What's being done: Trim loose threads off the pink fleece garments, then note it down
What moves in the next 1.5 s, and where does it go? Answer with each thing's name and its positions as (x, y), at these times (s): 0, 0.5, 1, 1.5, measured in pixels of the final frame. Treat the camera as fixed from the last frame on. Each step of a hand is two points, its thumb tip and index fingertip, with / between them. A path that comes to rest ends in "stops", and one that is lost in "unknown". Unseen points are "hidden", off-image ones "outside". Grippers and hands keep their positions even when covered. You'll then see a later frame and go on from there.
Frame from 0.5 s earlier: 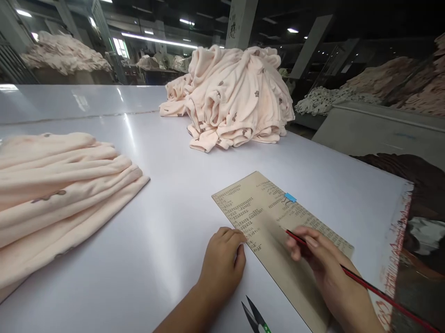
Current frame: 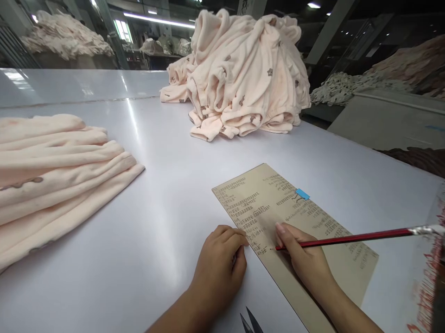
red pencil: (355, 239) (345, 242) stops
right hand: (277, 226)/(288, 250) (270, 227)/(285, 251) stops

